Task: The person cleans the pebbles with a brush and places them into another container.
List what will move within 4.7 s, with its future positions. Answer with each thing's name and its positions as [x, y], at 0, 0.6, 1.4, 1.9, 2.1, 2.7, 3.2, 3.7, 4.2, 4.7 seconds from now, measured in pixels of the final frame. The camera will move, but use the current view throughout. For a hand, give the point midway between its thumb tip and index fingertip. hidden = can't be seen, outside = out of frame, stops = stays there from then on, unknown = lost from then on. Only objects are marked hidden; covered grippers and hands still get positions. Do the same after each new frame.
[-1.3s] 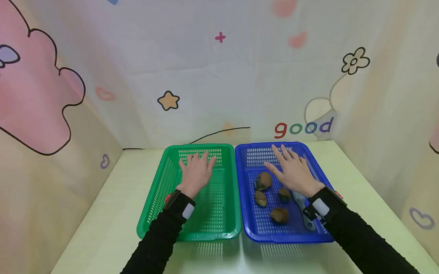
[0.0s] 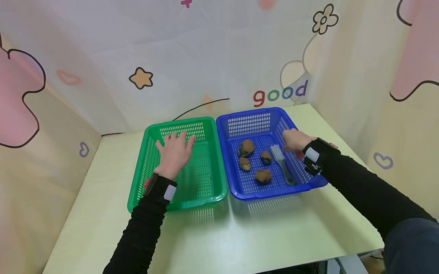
gray-blue scrub brush: [283, 164] [283, 164] [279, 162] [276, 164] [279, 162] [277, 160] [283, 141] [301, 128] [327, 122] [336, 119]
left hand: [195, 134] [193, 133] [197, 133] [201, 133] [202, 134] [208, 134] [221, 128] [244, 130] [253, 137] [256, 143]
right hand: [284, 148] [278, 161] [280, 164] [276, 160] [275, 161] [276, 160] [282, 147] [289, 139] [297, 139] [301, 139]

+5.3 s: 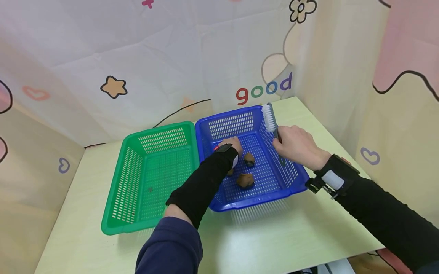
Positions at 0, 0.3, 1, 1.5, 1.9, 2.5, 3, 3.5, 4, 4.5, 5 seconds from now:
gray-blue scrub brush: [277, 132] [277, 132] [266, 128] [243, 131] [231, 137] [232, 139] [231, 137] [234, 138] [231, 137] [231, 140] [237, 137]
large dark veined pebble: hidden hidden [229, 133] [220, 134] [215, 136] stops
brown lump of clay: hidden hidden [231, 132] [221, 132] [215, 136] [212, 135] stops
left hand: [240, 144] [240, 148] [235, 138] [223, 139] [219, 138] stops
right hand: [276, 139] [277, 140] [265, 135] [242, 132] [231, 137] [231, 137] [232, 136] [232, 137] [233, 137] [231, 138] [235, 137]

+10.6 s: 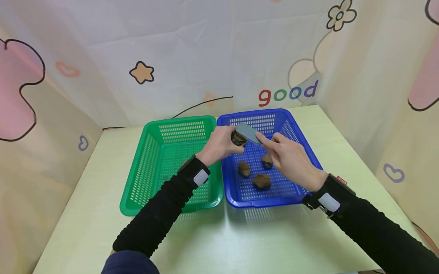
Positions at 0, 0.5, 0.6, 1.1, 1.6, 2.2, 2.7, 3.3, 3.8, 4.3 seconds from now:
gray-blue scrub brush: [259, 142] [256, 142] [257, 144] [273, 136] [270, 137] [267, 138] stops
large dark veined pebble: [238, 139] [235, 139] [233, 139] [227, 135] [224, 130] [216, 132] [208, 133] [203, 136] [202, 139] [202, 141]
left hand: [242, 143] [240, 143] [238, 142] [230, 135] [228, 130] [221, 132] [213, 135] [208, 137] [207, 140] [207, 142]
right hand: [261, 143] [258, 143] [259, 144] [271, 136] [269, 137] [266, 137] stops

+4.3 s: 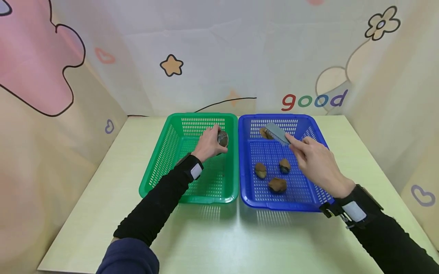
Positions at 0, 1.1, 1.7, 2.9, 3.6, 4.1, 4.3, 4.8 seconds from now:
large dark veined pebble: [222, 139] [220, 143] [218, 146] [218, 152] [218, 155] [218, 156] stops
left hand: [227, 140] [225, 145] [224, 147] [223, 152] [223, 153] [223, 157] [222, 158] [222, 153]

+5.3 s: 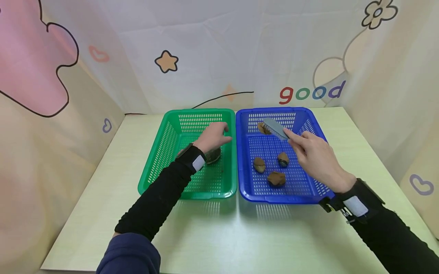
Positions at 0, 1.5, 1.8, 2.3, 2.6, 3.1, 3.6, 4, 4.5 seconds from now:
gray-blue scrub brush: [287, 136] [299, 138] [306, 137] [321, 135] [305, 135] [300, 138] [314, 137] [319, 137] [323, 139]
brown lump of clay: [263, 128] [260, 137] [242, 125] [226, 114] [256, 121] [267, 133] [264, 124] [268, 126] [298, 152]
left hand: [233, 135] [261, 143] [247, 129] [235, 121] [264, 129] [275, 132] [272, 125] [269, 129] [265, 157]
right hand: [286, 138] [296, 138] [303, 136] [316, 133] [302, 135] [298, 138] [309, 135] [315, 137] [320, 138]

